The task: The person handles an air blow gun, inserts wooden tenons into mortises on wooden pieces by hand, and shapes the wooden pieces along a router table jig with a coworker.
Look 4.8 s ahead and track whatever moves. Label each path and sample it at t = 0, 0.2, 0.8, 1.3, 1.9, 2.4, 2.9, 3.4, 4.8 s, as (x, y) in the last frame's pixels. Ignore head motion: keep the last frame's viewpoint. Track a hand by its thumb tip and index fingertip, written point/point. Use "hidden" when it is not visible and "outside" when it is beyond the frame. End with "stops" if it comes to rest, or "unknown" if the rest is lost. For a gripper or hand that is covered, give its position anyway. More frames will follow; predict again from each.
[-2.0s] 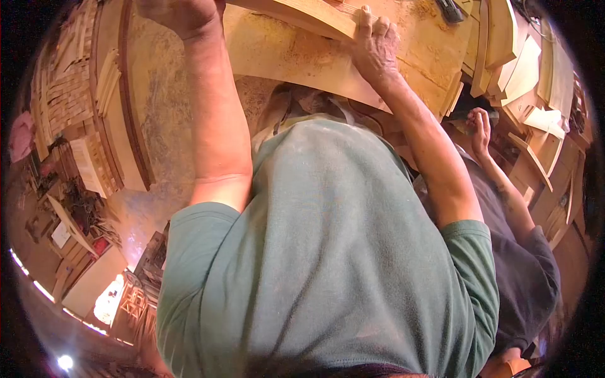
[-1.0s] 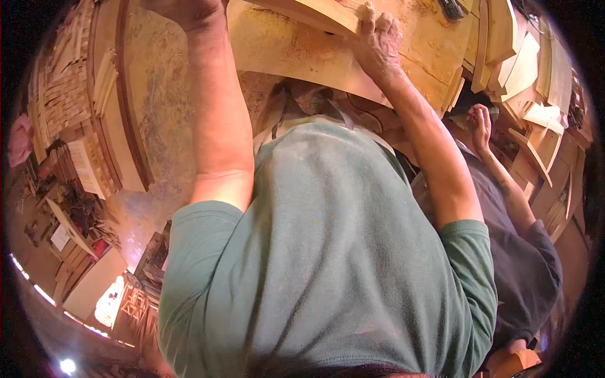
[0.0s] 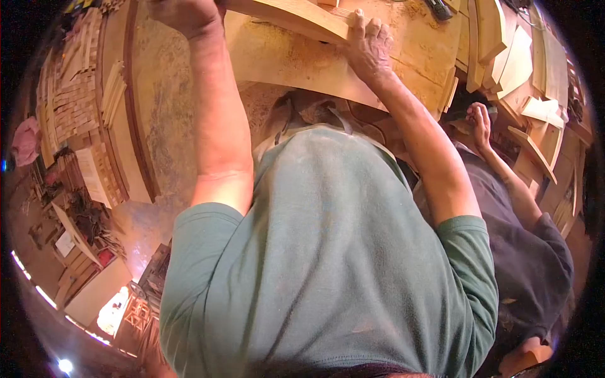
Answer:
curved wooden piece with mortise: (260, 7) (258, 8) (283, 22) (245, 2) outside (253, 2) (262, 6) (252, 5) (211, 1)
left hand: outside outside outside outside outside/(224, 1) outside/(223, 2) outside/(221, 3) outside outside
right hand: (342, 43)/(359, 11) (341, 45)/(358, 12) (344, 42)/(359, 13) (348, 41)/(363, 11) (341, 43)/(360, 13) (354, 41)/(362, 12) (356, 48)/(374, 17) (356, 46)/(375, 17) (348, 44)/(367, 12)

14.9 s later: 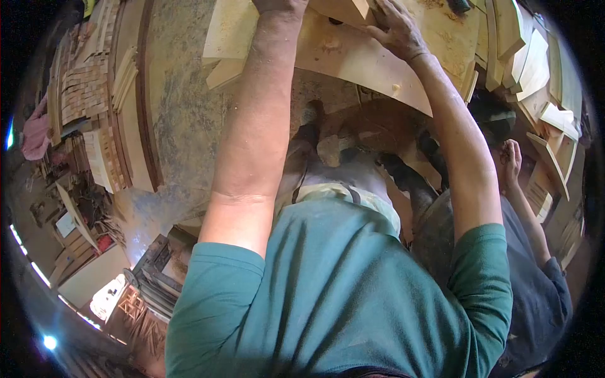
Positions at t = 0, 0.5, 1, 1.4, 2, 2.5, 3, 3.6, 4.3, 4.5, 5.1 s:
curved wooden piece with mortise: (336, 8) outside outside outside outside (285, 10) outside outside hidden hidden (485, 5)
right hand: (371, 28)/outside (366, 27)/outside (361, 23)/outside (360, 24)/outside (346, 20)/outside (338, 19)/outside (335, 19)/outside (330, 17)/outside (352, 19)/outside (363, 12)/outside (500, 41)/(460, 30)

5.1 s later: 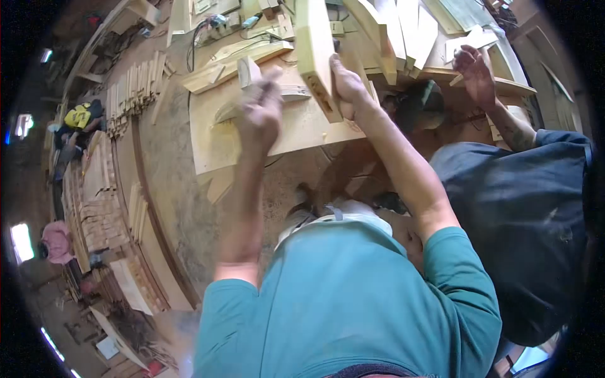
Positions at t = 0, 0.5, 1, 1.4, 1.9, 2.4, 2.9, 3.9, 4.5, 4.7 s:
curved wooden piece with mortise: (314, 43) (345, 59) (353, 61) (345, 66) (346, 61) (348, 62) (346, 63) (347, 55) (345, 40) (344, 39)
left hand: (277, 83)/(277, 75) (341, 105)/(347, 93) (344, 93)/(347, 86) (332, 103)/(339, 93) (340, 109)/(343, 102) (340, 102)/(345, 94) (344, 106)/(350, 98) (347, 113)/(353, 104) (313, 71)/(318, 69) (300, 58)/(303, 72)
right hand: (336, 54)/(317, 71) (357, 72)/(336, 78) (365, 77)/(344, 80) (360, 80)/(340, 83) (360, 74)/(341, 80) (360, 73)/(341, 79) (362, 72)/(346, 82) (362, 65)/(350, 76) (361, 40)/(349, 62) (358, 45)/(352, 57)

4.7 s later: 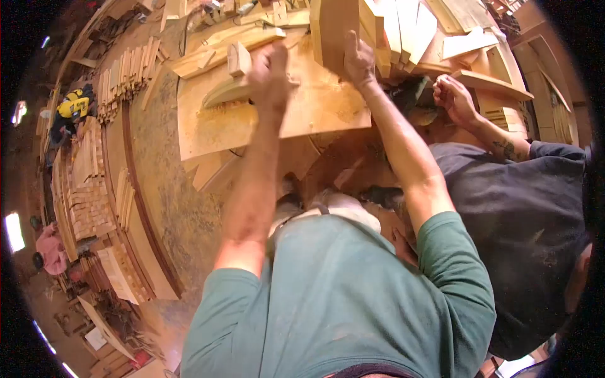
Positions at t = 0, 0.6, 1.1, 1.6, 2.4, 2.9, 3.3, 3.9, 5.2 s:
curved wooden piece with mortise: (335, 26) (325, 27) (332, 30) (253, 12) (256, 23) (261, 7) (317, 17) (203, 80) (158, 164)
left hand: (284, 42)/(288, 57) (338, 42)/(325, 35) (342, 34)/(325, 29) outside/(241, 1) (227, 3)/outside (273, 3)/outside (327, 35)/(317, 28) (151, 75)/(158, 74) (122, 155)/(128, 153)
right hand: (348, 33)/(342, 45) (354, 57)/(368, 37) (387, 56)/(384, 48) (386, 66)/(383, 62) (319, 57)/(344, 57) (385, 73)/(392, 76) (386, 82)/(391, 84) (260, 96)/(269, 40) (211, 176)/(212, 147)

